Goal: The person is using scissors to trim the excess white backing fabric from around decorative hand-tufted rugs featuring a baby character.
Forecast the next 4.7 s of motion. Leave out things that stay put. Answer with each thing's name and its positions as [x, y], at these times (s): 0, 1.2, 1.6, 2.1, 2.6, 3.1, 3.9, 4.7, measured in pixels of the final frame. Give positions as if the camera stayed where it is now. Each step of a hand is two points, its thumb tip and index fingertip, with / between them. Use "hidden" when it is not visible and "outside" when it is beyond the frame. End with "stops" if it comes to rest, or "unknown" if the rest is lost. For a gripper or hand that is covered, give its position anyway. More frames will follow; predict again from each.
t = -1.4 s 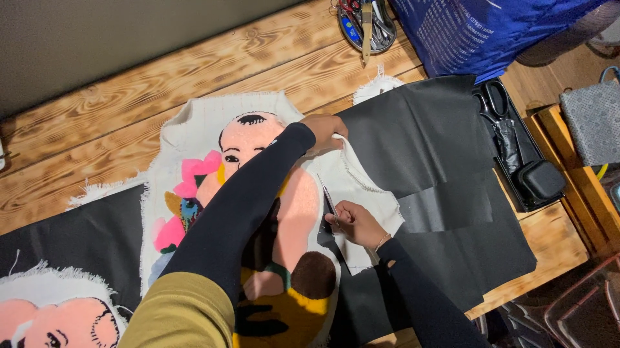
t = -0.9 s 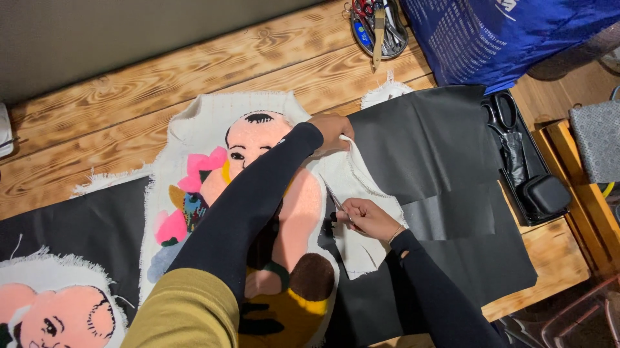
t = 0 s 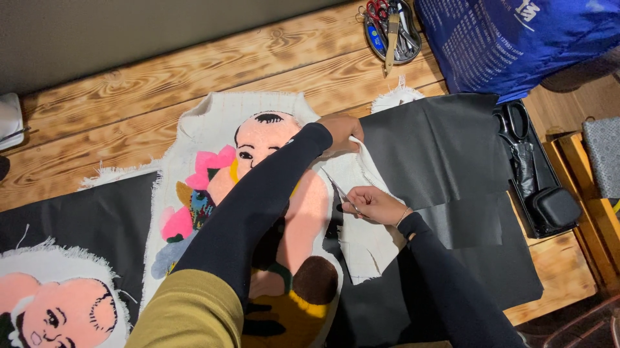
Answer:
small silver scissors: [343, 195] [338, 185] [333, 185] [325, 187] [319, 187] [317, 184] [311, 179] [313, 172]
right hand: [345, 205]/[354, 211] [340, 195]/[348, 200] [339, 192]/[345, 200] [322, 194]/[332, 204] [312, 196]/[320, 205] [308, 189]/[317, 203] [306, 188]/[309, 196] [308, 179]/[309, 186]

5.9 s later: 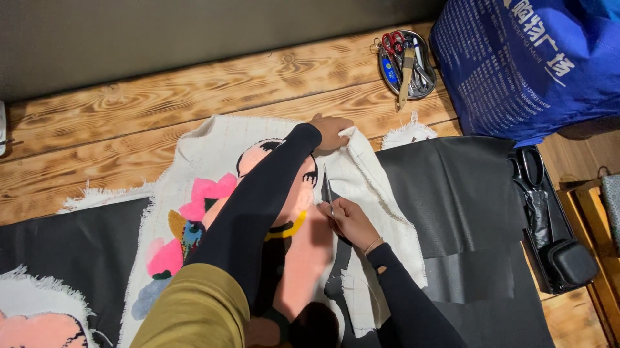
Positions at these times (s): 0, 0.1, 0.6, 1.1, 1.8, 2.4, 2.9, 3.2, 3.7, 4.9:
small silver scissors: [329, 195] [329, 196] [330, 190] [330, 190] [335, 183] [336, 181] [338, 172] [338, 167] [338, 157] [324, 145]
left hand: [350, 142]/[351, 132] [358, 132]/[358, 124] [339, 142]/[332, 128] [349, 130]/[343, 123] [349, 128]/[348, 122] [350, 126]/[347, 120] [351, 127]/[351, 122] [352, 125]/[351, 120] [351, 123]/[349, 116] [304, 126]/[300, 119]
right hand: [325, 203]/[332, 217] [326, 202]/[331, 215] [325, 196]/[329, 210] [326, 199]/[330, 209] [332, 191]/[344, 200] [334, 194]/[343, 199] [337, 181]/[344, 187] [340, 180]/[349, 184] [341, 168]/[348, 170] [331, 153]/[331, 159]

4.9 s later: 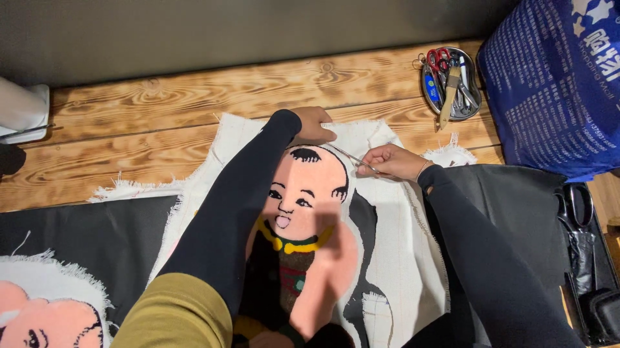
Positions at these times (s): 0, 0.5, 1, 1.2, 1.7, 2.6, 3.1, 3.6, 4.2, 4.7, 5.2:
small silver scissors: [356, 159] [359, 159] [354, 152] [354, 150] [355, 148] [341, 140] [339, 142] [329, 140] [318, 135] [310, 133] [298, 136]
left hand: [337, 138]/[332, 130] [343, 132]/[336, 134] [342, 130]/[339, 129] [341, 129]/[339, 129] [344, 129]/[341, 127] [344, 120]/[340, 126] [299, 137]/[293, 136] [301, 125]/[301, 121] [299, 120]/[299, 118] [300, 117]/[301, 114] [300, 114]/[301, 112]
right hand: [362, 169]/[361, 175] [367, 169]/[367, 172] [358, 159]/[363, 166] [359, 159]/[364, 166] [359, 158]/[362, 162] [345, 149]/[349, 150] [348, 153]/[351, 152] [338, 149]/[341, 148] [331, 143]/[332, 142] [321, 140]/[323, 139] [312, 144]/[318, 139]

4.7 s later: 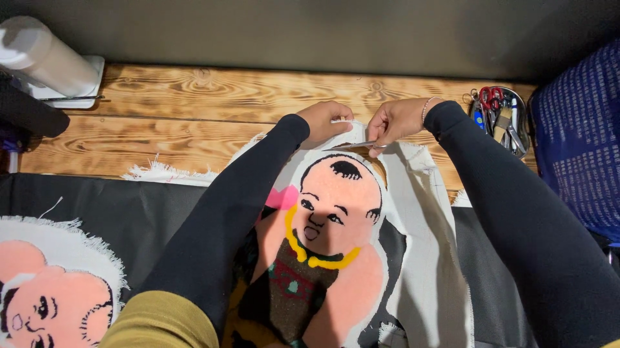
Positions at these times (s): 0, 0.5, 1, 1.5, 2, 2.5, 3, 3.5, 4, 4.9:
small silver scissors: [360, 146] [349, 147] [340, 149] [333, 153] [342, 151] [344, 146] [333, 145] [328, 148] [320, 152] [316, 162]
left hand: [351, 128]/[350, 125] [351, 125]/[351, 123] [352, 119]/[351, 121] [322, 125]/[309, 118] [290, 157]/[282, 153] [305, 157]/[303, 152] [306, 156]/[307, 145] [305, 155]/[307, 144] [304, 152]/[308, 141] [303, 150]/[307, 139]
right hand: [372, 155]/[373, 154] [362, 157]/[368, 153] [352, 161]/[362, 153] [349, 166]/[359, 158] [357, 160]/[358, 151] [360, 154]/[362, 146] [346, 152]/[341, 145] [345, 149]/[336, 147] [337, 153]/[330, 149] [331, 168]/[326, 165]

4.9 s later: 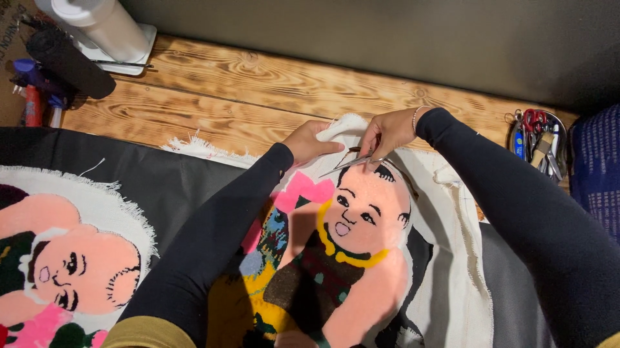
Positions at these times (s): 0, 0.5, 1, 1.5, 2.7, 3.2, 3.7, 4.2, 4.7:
small silver scissors: [356, 162] [354, 173] [352, 179] [343, 182] [339, 178] [335, 170] [330, 167] [322, 163] [313, 162]
left hand: [343, 148]/[346, 138] [342, 147]/[345, 138] [342, 145]/[344, 135] [341, 143]/[343, 134] [322, 146]/[300, 144] [304, 159]/[304, 153] [303, 156]/[304, 147] stops
right hand: [371, 170]/[364, 166] [368, 180]/[363, 178] [362, 191]/[365, 191] [354, 197]/[357, 196] [345, 192]/[354, 194] [348, 178]/[353, 181] [345, 173]/[348, 174] [340, 171]/[341, 171] [330, 169]/[329, 166]

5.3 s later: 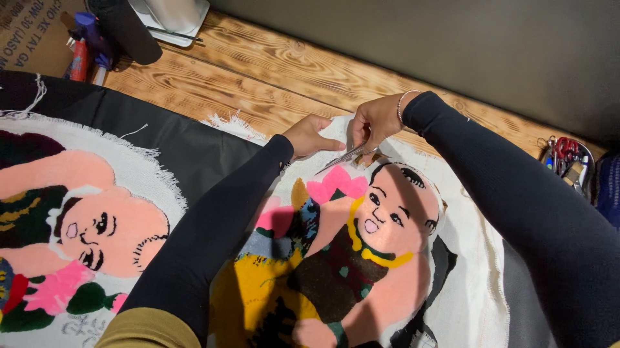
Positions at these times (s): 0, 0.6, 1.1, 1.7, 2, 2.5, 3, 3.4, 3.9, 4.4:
small silver scissors: [346, 158] [344, 163] [341, 169] [336, 179] [336, 180] [330, 177] [321, 174] [318, 174] [316, 169] [311, 169]
left hand: [343, 148]/[344, 137] [342, 143]/[346, 132] [340, 142]/[344, 131] [341, 140]/[344, 132] [341, 139]/[345, 131] [344, 137]/[347, 129] [320, 143]/[313, 146] [292, 175]/[283, 173] [294, 173]/[290, 171] [297, 173]/[294, 171]
right hand: [365, 161]/[361, 157] [364, 170]/[358, 166] [358, 178]/[357, 176] [350, 192]/[353, 192] [350, 192]/[352, 193] [346, 188]/[347, 189] [335, 184]/[338, 182] [333, 184]/[337, 182] [338, 173]/[334, 170] [332, 171]/[328, 164]

